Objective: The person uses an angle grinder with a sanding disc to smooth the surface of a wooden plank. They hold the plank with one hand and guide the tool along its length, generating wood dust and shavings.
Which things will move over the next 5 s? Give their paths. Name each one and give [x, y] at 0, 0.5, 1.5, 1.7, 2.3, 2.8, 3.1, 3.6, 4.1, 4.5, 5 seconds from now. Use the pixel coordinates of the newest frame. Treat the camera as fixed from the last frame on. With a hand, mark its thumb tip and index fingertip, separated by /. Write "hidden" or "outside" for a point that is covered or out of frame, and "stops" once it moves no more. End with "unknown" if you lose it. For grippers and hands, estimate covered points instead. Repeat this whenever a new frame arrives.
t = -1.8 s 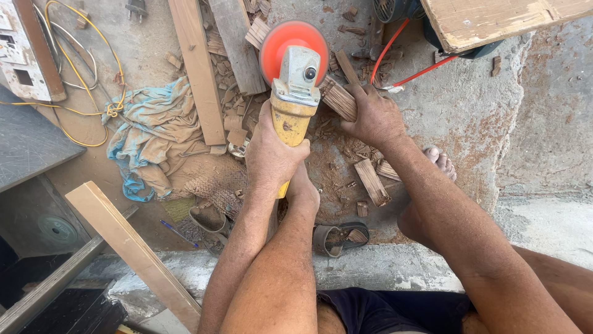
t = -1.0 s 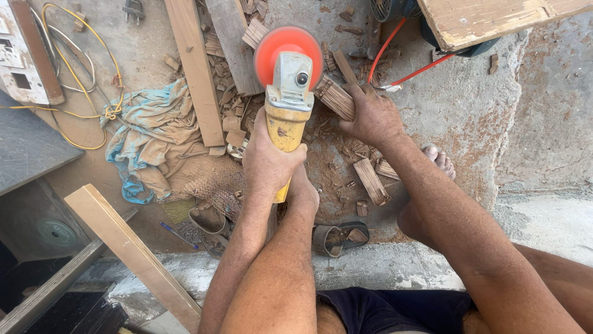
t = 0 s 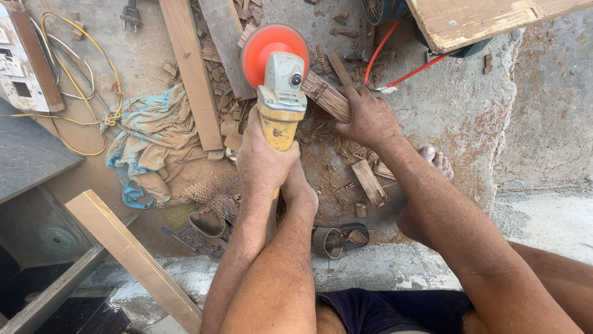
yellow angle grinder with orange disc: [281, 105] [286, 109] [293, 109] [292, 109] [292, 108] [291, 110] [294, 111] [291, 108] [287, 114] stops
left hand: [296, 144]/[257, 102] [300, 150]/[265, 107] [305, 150]/[269, 105] [304, 149]/[268, 104] [304, 149]/[266, 103] [304, 149]/[268, 105] [303, 151]/[268, 106] [298, 146]/[263, 102] [302, 153]/[264, 110] [303, 157]/[266, 114] [305, 156]/[270, 112]

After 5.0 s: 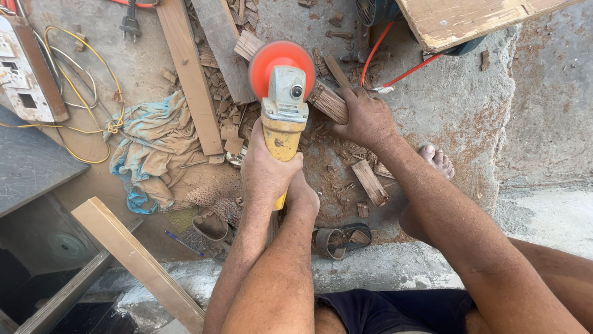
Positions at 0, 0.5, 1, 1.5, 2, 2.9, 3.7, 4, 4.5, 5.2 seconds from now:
yellow angle grinder with orange disc: [284, 119] [248, 114] [249, 115] [269, 113] [291, 122] [267, 125] [258, 122] stops
curved wooden plank: [297, 83] [331, 81] [329, 83] [324, 85] [312, 87] [331, 88] stops
left hand: [300, 157]/[264, 116] [278, 147]/[231, 117] [275, 148]/[228, 115] [290, 154]/[246, 113] [302, 162]/[269, 117] [290, 164]/[243, 123] [284, 161]/[248, 127] [285, 161]/[244, 125] [282, 159]/[246, 126] [282, 159]/[240, 123]
right hand: [338, 130]/[342, 89] [353, 116]/[353, 89] [354, 122]/[351, 94] [349, 127]/[357, 90] [347, 131]/[347, 94] [350, 124]/[350, 104] [351, 123]/[347, 103] [353, 122]/[346, 103] [351, 125]/[349, 104] [350, 126]/[349, 102]

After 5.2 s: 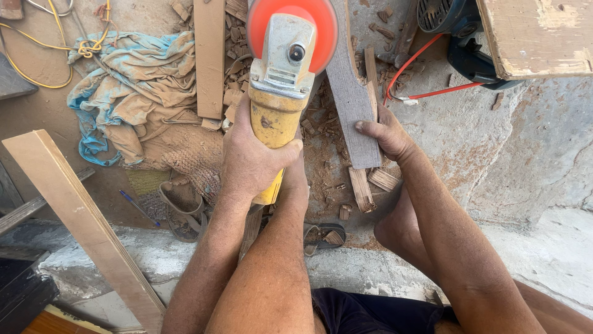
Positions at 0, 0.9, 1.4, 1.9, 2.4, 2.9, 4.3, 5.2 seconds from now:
yellow angle grinder with orange disc: [280, 92] [288, 98] [264, 92] [243, 91] [215, 91] [202, 92] [203, 89] [233, 81]
curved wooden plank: [347, 79] [328, 80] [340, 61] [354, 59] [340, 38] [335, 41] [294, 47] [289, 49]
left hand: [298, 143]/[260, 90] [299, 144]/[267, 92] [288, 143]/[253, 99] [275, 142]/[239, 99] [255, 141]/[218, 98] [244, 141]/[204, 98] [241, 133]/[207, 98] [258, 129]/[218, 83]
right hand: [358, 126]/[356, 102] [345, 132]/[359, 99] [343, 123]/[374, 87] [353, 115]/[366, 99] [303, 80]/[321, 76] [369, 30]/outside [339, 95]/[339, 51] [337, 91]/[347, 67]

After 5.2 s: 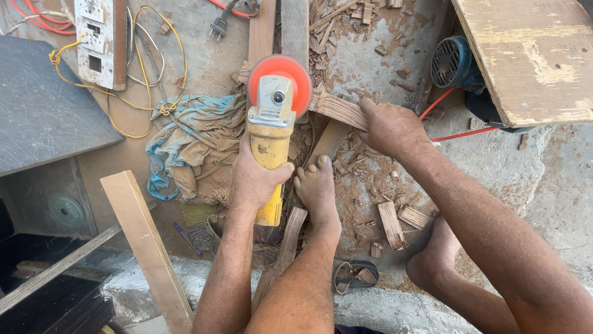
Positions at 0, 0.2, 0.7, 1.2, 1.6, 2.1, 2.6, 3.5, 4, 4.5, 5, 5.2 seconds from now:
yellow angle grinder with orange disc: [271, 128] [275, 129] [271, 122] [273, 128] [272, 124] [282, 125] [279, 124] [265, 119] [261, 119] [239, 122] [240, 128] [238, 132]
left hand: [290, 166]/[260, 129] [293, 168]/[263, 131] [289, 158]/[259, 122] [291, 167]/[266, 131] [292, 162]/[268, 129] [297, 163]/[270, 127] [296, 162]/[271, 127] [285, 155]/[260, 123] [281, 157]/[257, 125] [263, 156]/[239, 134] [264, 161]/[242, 138] [260, 171]/[241, 146]

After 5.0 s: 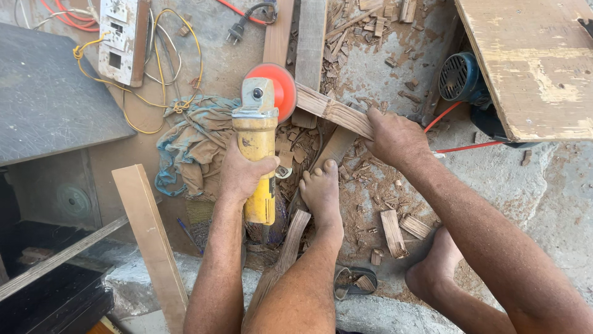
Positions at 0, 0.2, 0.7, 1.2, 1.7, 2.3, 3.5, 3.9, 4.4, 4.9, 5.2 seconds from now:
yellow angle grinder with orange disc: [255, 127] [253, 130] [264, 126] [240, 118] [237, 132] [254, 137] [254, 123] [240, 121] [243, 119] [272, 142] [271, 125]
left hand: [276, 160]/[256, 136] [272, 169]/[254, 144] [284, 160]/[264, 133] [263, 150]/[241, 131] [260, 165]/[245, 140] [274, 171]/[261, 146] [271, 159]/[256, 128] [258, 156]/[243, 128] [261, 154]/[245, 131] [285, 178]/[268, 150] [286, 160]/[272, 134]
right hand: [366, 144]/[377, 126] [367, 144]/[376, 127] [367, 145]/[377, 126] [372, 143]/[377, 126] [364, 157]/[362, 123] [351, 164]/[362, 130] stops

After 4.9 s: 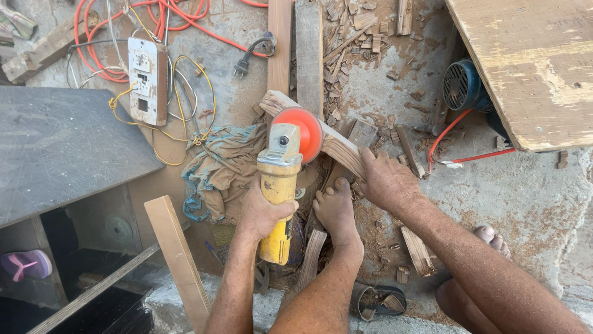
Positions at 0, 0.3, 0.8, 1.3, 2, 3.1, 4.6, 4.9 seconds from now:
yellow angle grinder with orange disc: [279, 171] [275, 155] [266, 148] [239, 137] [278, 183] [275, 176] [265, 167] [281, 167]
left hand: [293, 204]/[276, 177] [291, 187]/[278, 163] [284, 179]/[269, 155] [259, 165]/[246, 145] [291, 216]/[278, 189] [287, 210]/[273, 186] [279, 201]/[267, 175] [292, 204]/[278, 174]

